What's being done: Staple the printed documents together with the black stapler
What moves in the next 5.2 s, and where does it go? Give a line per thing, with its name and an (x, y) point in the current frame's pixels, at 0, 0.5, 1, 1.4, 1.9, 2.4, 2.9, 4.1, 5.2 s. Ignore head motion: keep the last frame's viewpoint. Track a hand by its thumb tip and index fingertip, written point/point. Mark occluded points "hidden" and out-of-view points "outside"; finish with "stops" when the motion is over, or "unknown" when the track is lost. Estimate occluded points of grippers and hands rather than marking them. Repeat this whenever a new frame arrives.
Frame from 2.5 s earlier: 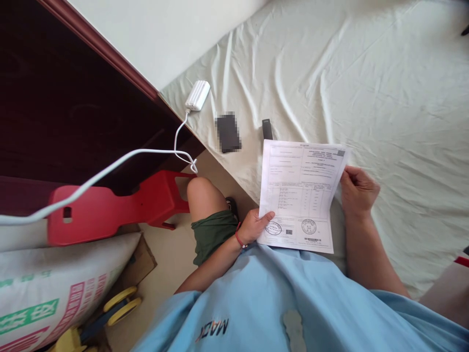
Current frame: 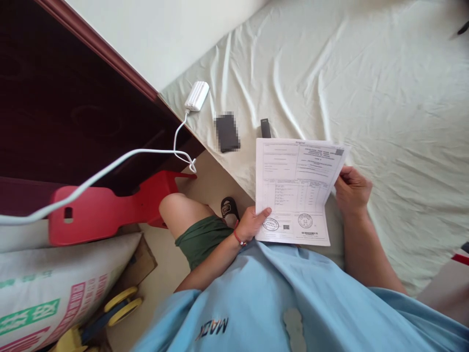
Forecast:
stack of printed documents: (297, 191) (291, 191) (287, 196) (289, 185) (294, 185) (297, 193) stops
left hand: (273, 209)/(277, 210) (271, 208)/(275, 209) (264, 200)/(269, 208) (269, 206)/(273, 205) (271, 210)/(276, 206) (275, 213)/(280, 211) (272, 210)/(279, 206) (279, 218)/(283, 209) (266, 190)/(270, 184)
right hand: (327, 172)/(331, 172) (326, 194)/(325, 192) (315, 202)/(309, 203) (341, 166)/(332, 160) (337, 170)/(319, 165) (321, 177)/(313, 180) stops

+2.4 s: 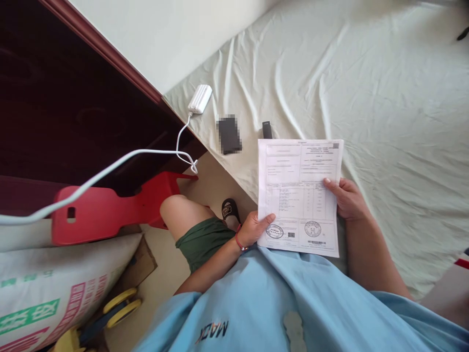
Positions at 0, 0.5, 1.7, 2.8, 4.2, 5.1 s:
left hand: (276, 215)/(281, 213) (273, 211)/(280, 207) (280, 220)/(284, 211) (267, 192)/(271, 185) (259, 186)/(268, 184) (275, 193)/(272, 183)

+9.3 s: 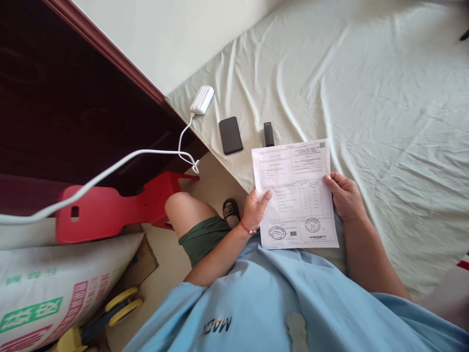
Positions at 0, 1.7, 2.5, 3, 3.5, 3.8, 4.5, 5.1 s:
stack of printed documents: (295, 195) (305, 194) (312, 184) (305, 186) (306, 186) (306, 197) (300, 191) (300, 184)
left hand: (272, 191)/(273, 186) (269, 165)/(264, 172) (272, 161)/(267, 167) (272, 161)/(270, 167) (272, 161)/(271, 166) (272, 167)/(272, 176) (263, 163)/(264, 171) (275, 181)/(283, 185)
right hand: (322, 177)/(319, 180) (322, 170)/(324, 175) (327, 159)/(330, 164) (286, 147)/(269, 139) (281, 150)/(262, 143) (311, 142)/(313, 127) (326, 173)/(321, 176) (339, 168)/(334, 173)

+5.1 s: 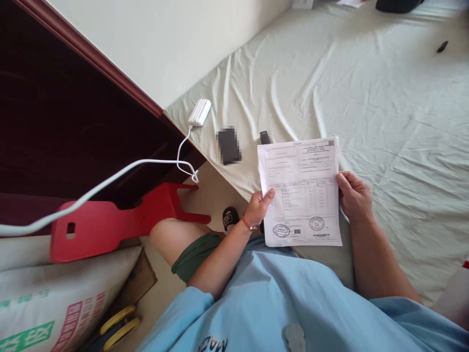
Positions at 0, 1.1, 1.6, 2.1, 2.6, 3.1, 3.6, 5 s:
left hand: (275, 189)/(283, 193) (285, 195)/(284, 190) stops
right hand: (336, 175)/(332, 179) (336, 174)/(335, 180) (337, 174)/(334, 181) (337, 174)/(337, 179) (337, 174)/(339, 179) (333, 176)/(341, 178) (334, 176)/(340, 175) (337, 232)/(332, 230)

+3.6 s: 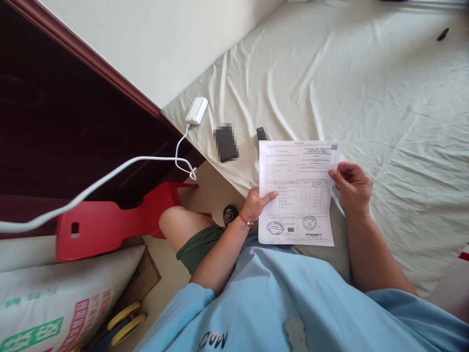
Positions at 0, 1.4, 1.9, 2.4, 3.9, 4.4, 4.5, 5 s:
right hand: (329, 170)/(335, 169) (331, 226)/(327, 223) (331, 171)/(331, 170) (326, 173)/(326, 165) (331, 228)/(326, 230) (331, 223)/(328, 223) (328, 215)/(326, 214) (334, 172)/(327, 174)

